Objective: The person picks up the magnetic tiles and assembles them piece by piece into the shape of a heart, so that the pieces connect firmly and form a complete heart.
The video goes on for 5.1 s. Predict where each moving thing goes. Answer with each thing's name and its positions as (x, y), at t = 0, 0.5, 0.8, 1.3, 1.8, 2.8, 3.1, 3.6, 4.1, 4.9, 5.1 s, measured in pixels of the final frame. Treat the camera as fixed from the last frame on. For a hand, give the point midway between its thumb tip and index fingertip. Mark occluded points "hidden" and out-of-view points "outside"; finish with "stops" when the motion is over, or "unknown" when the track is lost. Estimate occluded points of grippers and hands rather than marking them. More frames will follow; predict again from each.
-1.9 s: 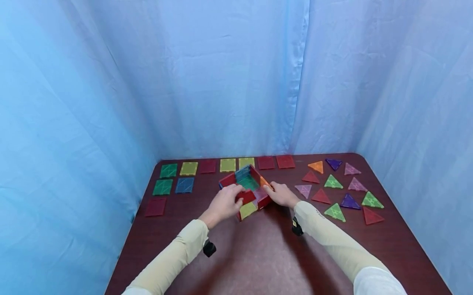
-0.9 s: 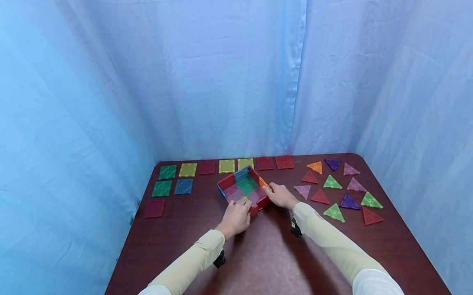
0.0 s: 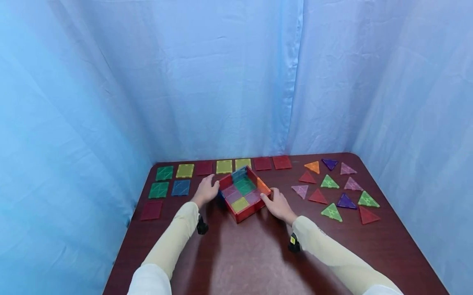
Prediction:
multicolored magnetic tile box: (244, 193) (244, 199) (247, 201) (252, 205) stops
red square magnetic tile: (230, 210) (240, 220) (251, 223) (265, 225) stops
dark pink square magnetic tile: (152, 211) (152, 211) (152, 211) (152, 211) (152, 211) (168, 203) (201, 184) (237, 186) (240, 192) stops
left hand: (221, 178) (223, 194) (231, 199) (237, 204) (186, 200) (177, 199) (209, 184) (243, 187) (248, 193) (247, 191) (237, 183)

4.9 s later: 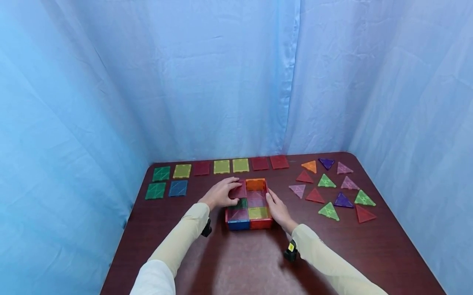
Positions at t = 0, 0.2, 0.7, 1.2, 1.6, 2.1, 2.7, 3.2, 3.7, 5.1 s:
blue square magnetic tile: (178, 188) (178, 188) (178, 187) (192, 192) (196, 193) (236, 175) (258, 183) (258, 189) stops
left hand: (244, 191) (235, 183) (194, 189) (200, 195) (203, 190) (242, 174) (263, 186) (262, 191) (257, 191) unknown

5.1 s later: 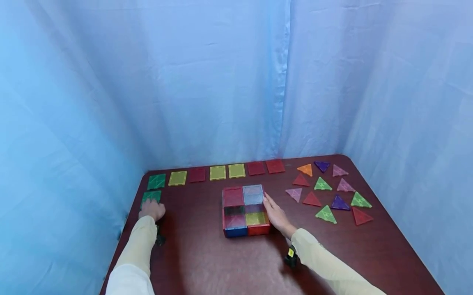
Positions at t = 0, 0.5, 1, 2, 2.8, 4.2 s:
green square magnetic tile: hidden (181, 207) (189, 207) (231, 210) (233, 215) (227, 210)

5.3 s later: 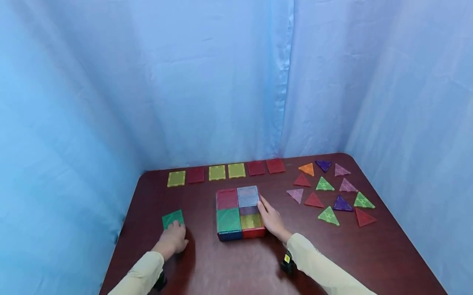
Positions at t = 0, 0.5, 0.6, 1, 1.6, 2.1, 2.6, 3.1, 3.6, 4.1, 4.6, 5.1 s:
multicolored magnetic tile box: (240, 213) (240, 213) (240, 213) (240, 213) (240, 213) (240, 213) (239, 214) (206, 216) (170, 220) (169, 219) (160, 219) (157, 220)
red square magnetic tile: (253, 233) (253, 233) (253, 233) (253, 233) (253, 233) (253, 233) (251, 235) (217, 235) (182, 239) (179, 239) (168, 240) (169, 240)
dark pink square magnetic tile: (227, 199) (227, 199) (227, 199) (227, 199) (227, 199) (227, 199) (226, 200) (192, 202) (156, 207) (155, 206) (148, 206) (145, 207)
blue square magnetic tile: (248, 197) (248, 197) (248, 197) (248, 197) (248, 197) (248, 197) (248, 197) (214, 198) (178, 202) (177, 202) (167, 203) (168, 203)
green square magnetic tile: (228, 220) (228, 220) (228, 220) (228, 220) (228, 220) (228, 220) (231, 223) (198, 223) (160, 228) (159, 227) (149, 228) (140, 229)
green square magnetic tile: hidden (178, 221) (181, 219) (224, 202) (254, 216) (254, 218) (249, 217) (214, 218) (177, 223) (177, 222) (166, 223) (166, 224)
pink triangular magnetic tile: (296, 194) (296, 194) (296, 194) (296, 194) (296, 194) (296, 194) (296, 194) (296, 194) (296, 194) (296, 194) (290, 194) (252, 207)

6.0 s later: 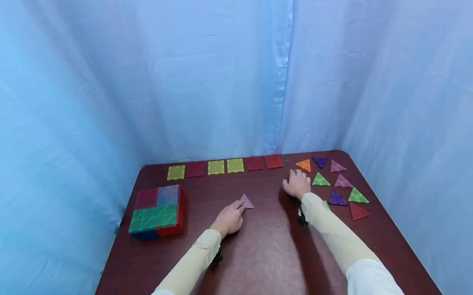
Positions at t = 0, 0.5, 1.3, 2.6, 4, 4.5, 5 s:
pink triangular magnetic tile: (245, 202) (245, 203) (245, 203) (246, 203) (240, 201) (232, 178) (233, 181)
red triangular magnetic tile: (292, 179) (288, 180) (250, 197) (252, 197) (247, 194) (240, 176) (240, 178)
red triangular magnetic tile: (310, 195) (310, 195) (310, 195) (299, 194) (256, 200) (248, 178) (247, 180)
left hand: (247, 209) (249, 210) (249, 210) (249, 211) (239, 199) (236, 177) (234, 179)
right hand: (290, 175) (289, 184) (254, 203) (301, 200) (261, 194) (255, 175) (253, 176)

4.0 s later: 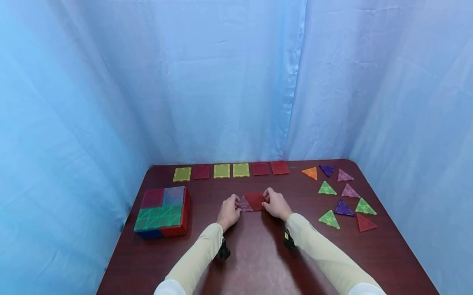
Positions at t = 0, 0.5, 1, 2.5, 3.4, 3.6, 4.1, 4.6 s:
pink triangular magnetic tile: (245, 206) (237, 182) (238, 185) stops
red triangular magnetic tile: (252, 199) (245, 181) stops
red triangular magnetic tile: (261, 205) (254, 182) stops
light green triangular magnetic tile: (327, 189) (327, 189) (327, 189) (309, 190) (241, 208) stops
left hand: (244, 203) (241, 181) (239, 183) (237, 185) (246, 213) (245, 214) stops
right hand: (266, 199) (260, 180) (259, 181) (311, 197) (248, 217) (248, 217) (298, 182) (311, 179)

